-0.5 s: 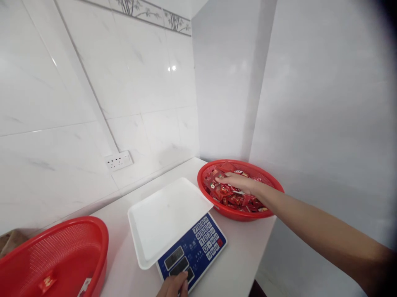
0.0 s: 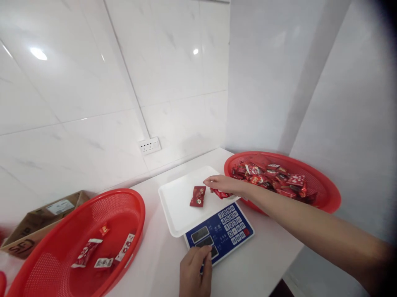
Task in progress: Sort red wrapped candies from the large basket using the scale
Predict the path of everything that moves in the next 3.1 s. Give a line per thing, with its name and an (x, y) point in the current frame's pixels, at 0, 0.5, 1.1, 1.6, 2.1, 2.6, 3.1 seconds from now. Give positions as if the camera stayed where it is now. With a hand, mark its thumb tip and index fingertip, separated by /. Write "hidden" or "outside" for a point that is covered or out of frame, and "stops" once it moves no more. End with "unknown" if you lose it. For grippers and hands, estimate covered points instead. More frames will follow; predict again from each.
dark red candy packet with gold print: (198, 196) (198, 196) (198, 196) (198, 196) (197, 195) (197, 210) (204, 246)
red and white candy packet: (220, 193) (209, 189) (201, 244) (208, 248) (219, 189) stops
left hand: (207, 255)/(212, 250) (208, 257)/(214, 251) (192, 243)/(203, 257) (199, 249)/(204, 267) (200, 249)/(206, 261) (192, 246)/(199, 246) (195, 243)/(203, 256)
right hand: (204, 182)/(204, 187) (207, 177)/(205, 180) (200, 227)/(199, 225) (211, 231)/(220, 242) (205, 202)/(199, 190) (199, 202)/(195, 209) (205, 232)/(212, 240)

